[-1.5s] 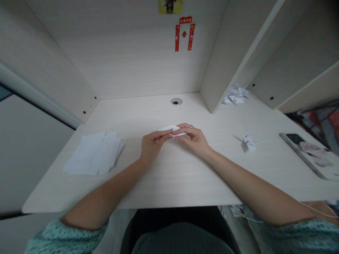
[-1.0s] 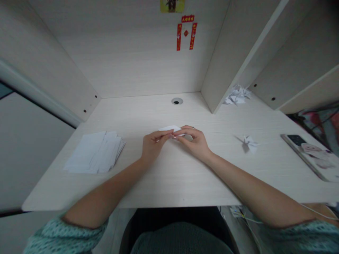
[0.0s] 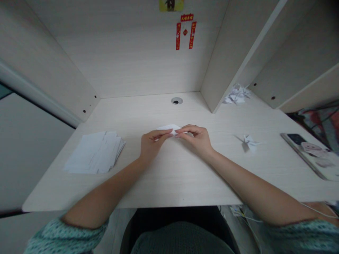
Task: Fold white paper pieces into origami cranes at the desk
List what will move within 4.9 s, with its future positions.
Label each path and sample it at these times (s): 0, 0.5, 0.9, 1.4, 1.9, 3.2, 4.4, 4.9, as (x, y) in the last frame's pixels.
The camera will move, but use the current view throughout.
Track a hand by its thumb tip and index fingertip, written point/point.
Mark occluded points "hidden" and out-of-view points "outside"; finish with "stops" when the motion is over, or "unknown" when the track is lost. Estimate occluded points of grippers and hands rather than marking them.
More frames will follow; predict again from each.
left hand: (171, 135)/(171, 131) (173, 135)/(174, 134) (170, 132)/(170, 131) (170, 132)/(170, 130) (166, 129)/(165, 126) (170, 133)/(168, 126) stops
right hand: (176, 135)/(176, 133) (177, 134)/(176, 134) (178, 132)/(179, 132) (180, 129)/(180, 132) (177, 132)/(177, 129) (176, 136)/(177, 126) (178, 132)/(177, 129) (178, 131)/(178, 128)

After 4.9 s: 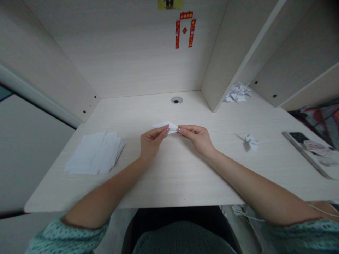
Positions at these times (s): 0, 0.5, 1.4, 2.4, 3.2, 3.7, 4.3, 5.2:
left hand: (169, 131)/(168, 126) (168, 129)/(167, 125) (169, 132)/(169, 127) (170, 132)/(169, 126) (172, 135)/(172, 129) (170, 131)/(159, 132) (172, 133)/(159, 120) (165, 128)/(155, 119)
right hand: (179, 131)/(179, 128) (179, 130)/(179, 127) (178, 133)/(177, 127) (178, 132)/(177, 128) (176, 136)/(176, 129) (175, 136)/(175, 130) (177, 134)/(177, 128) (179, 131)/(176, 126)

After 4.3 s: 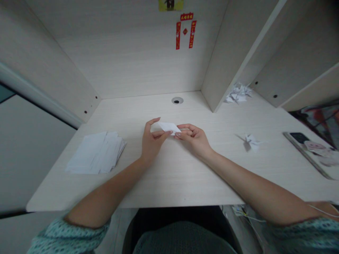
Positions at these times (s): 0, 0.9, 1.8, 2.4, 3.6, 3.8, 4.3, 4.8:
left hand: (172, 133)/(160, 120) (165, 128)/(155, 119) (172, 133)/(158, 116) (172, 135)/(173, 128) (172, 133)/(172, 129) stops

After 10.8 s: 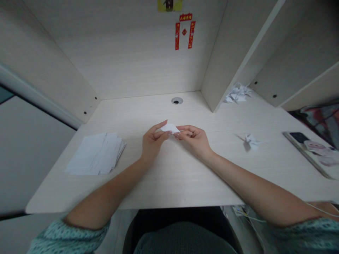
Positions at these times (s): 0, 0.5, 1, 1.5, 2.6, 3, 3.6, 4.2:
partly folded white origami paper: (170, 128) (170, 128) (172, 130) (167, 126) (174, 131) (177, 135) (177, 134) (176, 131)
left hand: (171, 133)/(166, 122) (170, 132)/(167, 125) (172, 133)/(166, 129) (167, 129)/(158, 128) (172, 132)/(168, 125) (175, 136)/(172, 129) (174, 134)/(170, 128) (172, 132)/(169, 126)
right hand: (176, 135)/(176, 130) (177, 134)/(176, 129) (175, 136)/(175, 130) (175, 136)/(175, 131) (178, 132)/(177, 128) (178, 132)/(180, 123) (184, 126)/(181, 121) (176, 137)/(173, 132)

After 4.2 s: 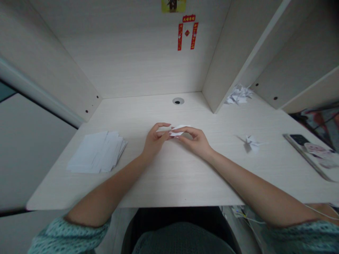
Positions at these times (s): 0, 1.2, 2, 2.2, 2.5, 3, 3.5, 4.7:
left hand: (173, 131)/(170, 126) (174, 133)/(174, 130) (174, 134)/(174, 133) (174, 134)/(173, 132) (172, 133)/(171, 132) (171, 132)/(170, 131) (169, 131)/(169, 132) (175, 135)/(175, 130)

